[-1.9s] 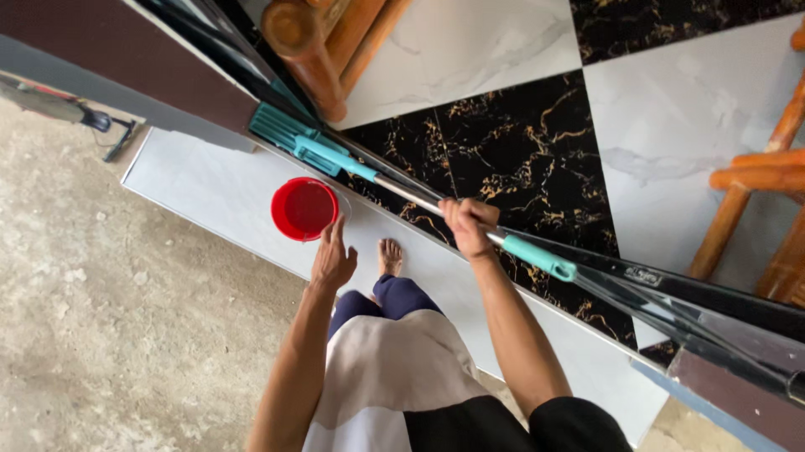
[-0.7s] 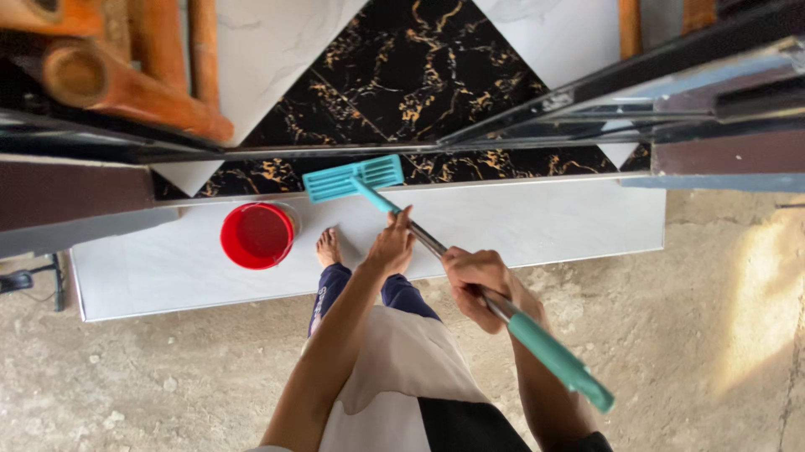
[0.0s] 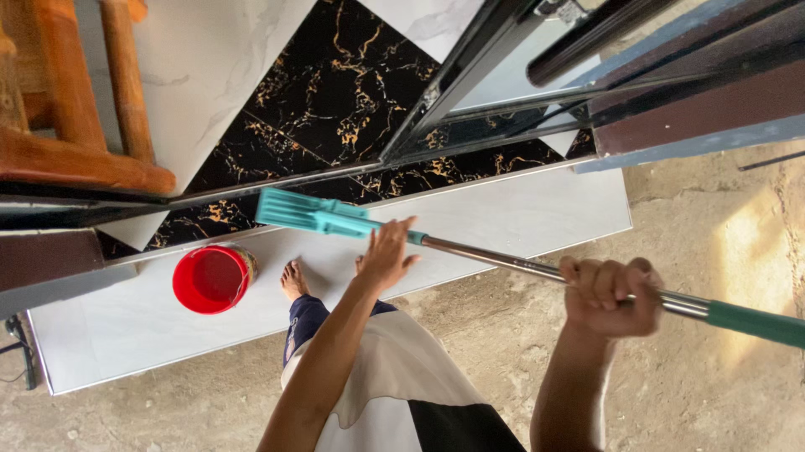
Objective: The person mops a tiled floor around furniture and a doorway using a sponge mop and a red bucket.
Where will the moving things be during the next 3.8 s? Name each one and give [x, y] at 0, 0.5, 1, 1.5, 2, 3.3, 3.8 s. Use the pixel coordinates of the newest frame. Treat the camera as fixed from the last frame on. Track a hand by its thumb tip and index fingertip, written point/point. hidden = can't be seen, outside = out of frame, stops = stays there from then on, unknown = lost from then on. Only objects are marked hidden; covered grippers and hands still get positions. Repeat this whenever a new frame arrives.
teal flat mop with metal handle: [425, 240] [390, 262] [372, 269] [381, 264] [409, 268] [399, 253] [358, 266]
left hand: [418, 257]/[414, 221] [355, 275]/[362, 257] [343, 272]/[332, 243] [201, 266]/[161, 267] [181, 248]/[178, 261] [318, 293]/[319, 292] [378, 272]/[358, 245]
right hand: [631, 287]/[627, 301] [473, 290]/[485, 295] [382, 277]/[386, 264] [415, 271]/[422, 265] [492, 282]/[495, 280] [450, 269]/[454, 258] [390, 278]/[367, 273]

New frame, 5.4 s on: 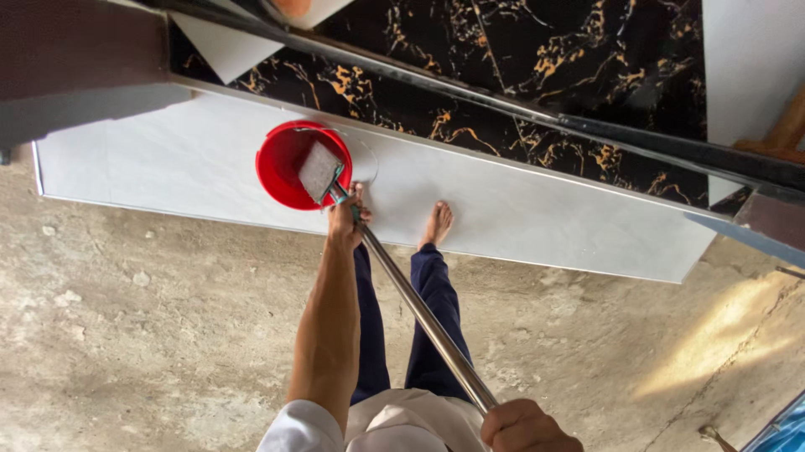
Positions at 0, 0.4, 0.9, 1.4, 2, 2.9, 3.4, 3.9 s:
teal flat mop with metal handle: [377, 251] [385, 254] [386, 254] [359, 232] [360, 220] [381, 221] [393, 223] [392, 236]
left hand: [356, 196]/[356, 189] [373, 215]/[372, 218] [384, 211]/[386, 217] [347, 187]/[344, 189] [350, 183]/[347, 184] [372, 181]/[371, 184] [360, 169]/[359, 172] [356, 174]/[356, 176]

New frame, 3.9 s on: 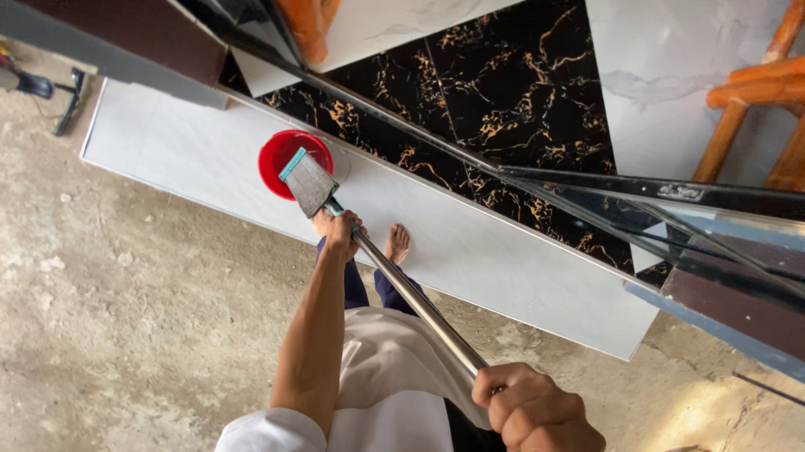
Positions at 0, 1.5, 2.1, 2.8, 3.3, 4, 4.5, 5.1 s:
teal flat mop with metal handle: [372, 251] [358, 231] [358, 230] [374, 234] [362, 224] [358, 223] [359, 228] [369, 235]
left hand: [355, 214]/[354, 216] [365, 217]/[373, 224] [378, 224]/[377, 224] [360, 199]/[362, 201] [352, 185]/[352, 188] [357, 197]/[359, 202] [366, 213]/[369, 217] [369, 217]/[373, 222]
right hand: [509, 433]/outside [367, 296]/[384, 297] [354, 284]/[371, 279] [425, 323]/[434, 327] [467, 418]/[475, 409] [391, 281]/[405, 301] [370, 266]/[387, 284] [380, 285]/[400, 301]

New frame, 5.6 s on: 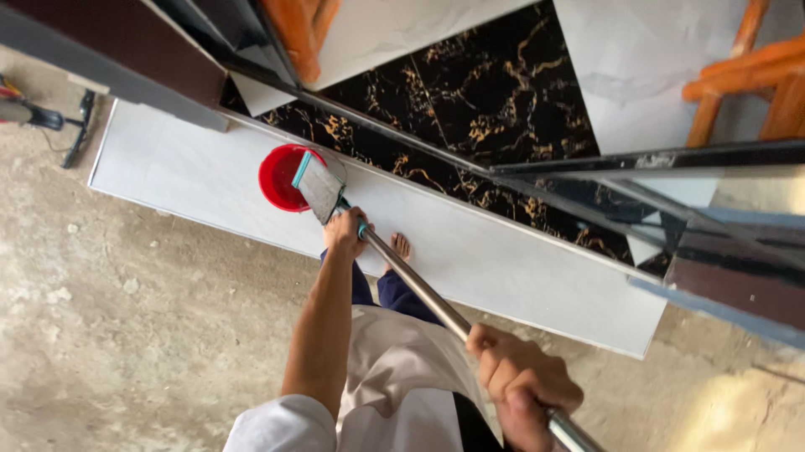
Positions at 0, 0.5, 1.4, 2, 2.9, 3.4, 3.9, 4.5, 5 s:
teal flat mop with metal handle: [379, 245] [365, 252] [401, 257] [425, 254] [417, 253] [383, 242] [391, 244] [467, 263] [476, 249]
left hand: [367, 228]/[360, 224] [345, 216]/[346, 220] [382, 227]/[378, 231] [416, 237]/[420, 241] [414, 234]/[418, 241] [359, 211]/[357, 217] [371, 214]/[370, 220] [443, 232]/[445, 235] [467, 226]/[460, 236]
right hand: [514, 389]/[516, 408] [496, 384]/[494, 398] [485, 328]/[499, 346] [462, 292]/[482, 307] [452, 294]/[475, 309] [556, 382]/[555, 404] [539, 363]/[540, 383] [520, 304]/[528, 313] [514, 301]/[505, 281]

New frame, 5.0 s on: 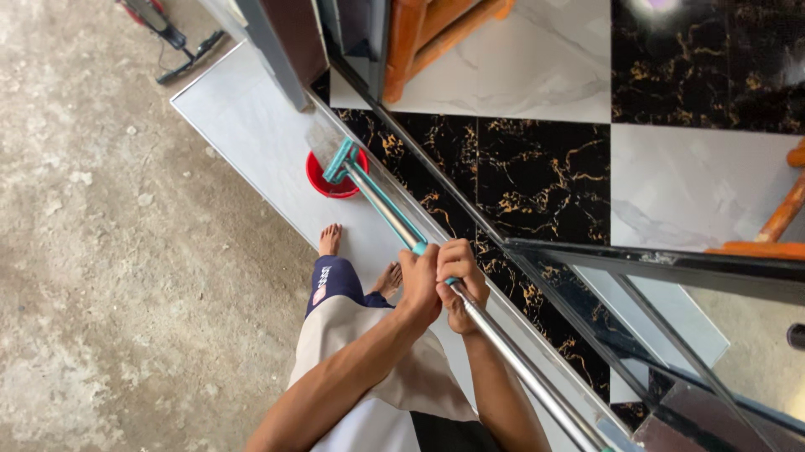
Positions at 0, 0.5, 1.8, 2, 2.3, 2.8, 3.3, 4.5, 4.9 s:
teal flat mop with metal handle: [431, 257] [335, 198] [277, 186] [235, 191] [248, 194] [277, 175] [297, 151] [266, 183] [249, 158]
left hand: [435, 248]/[426, 257] [340, 185]/[331, 193] [311, 197]/[275, 190] [271, 215]/[237, 208] [279, 215]/[245, 207] [317, 205]/[295, 196] [328, 175]/[298, 165] [296, 199]/[278, 190] [275, 181]/[253, 167]
right hand: [436, 290]/[439, 279] [399, 272]/[404, 280] [327, 203]/[322, 203] [277, 219]/[272, 202] [252, 206]/[264, 202] [291, 175]/[293, 177] [293, 169]/[303, 163] [240, 218]/[240, 214] [240, 184]/[240, 184]

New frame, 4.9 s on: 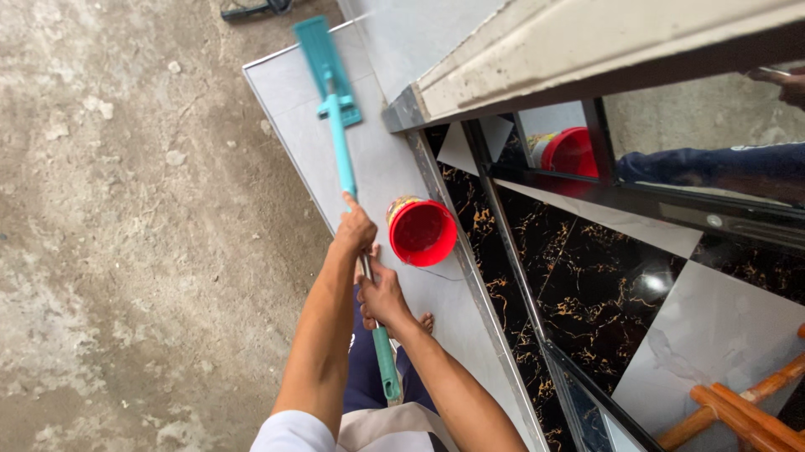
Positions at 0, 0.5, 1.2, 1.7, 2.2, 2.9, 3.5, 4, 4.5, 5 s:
teal flat mop with metal handle: [352, 208] [327, 260] [399, 318] [432, 317] [397, 280] [322, 258] [322, 285] [321, 287] [319, 292] [320, 299]
red bucket: [421, 232] [421, 232] [421, 232] [421, 232] [421, 232] [421, 232] [410, 218] [350, 300] [280, 301] [289, 271]
left hand: [365, 224]/[339, 193] [352, 266]/[318, 242] [433, 318]/[379, 307] [448, 325]/[408, 300] [406, 288]/[372, 264] [337, 265]/[303, 241] [335, 286]/[301, 259] [330, 289]/[299, 264] [329, 303]/[300, 276] [329, 315]/[303, 287]
right hand: [358, 277]/[354, 270] [356, 327]/[347, 309] [449, 401]/[434, 371] [479, 406]/[464, 374] [430, 348]/[423, 337] [436, 246]/[452, 249] [409, 242]/[413, 242] [380, 326]/[378, 321] [335, 319]/[331, 314] [336, 302]/[332, 296]

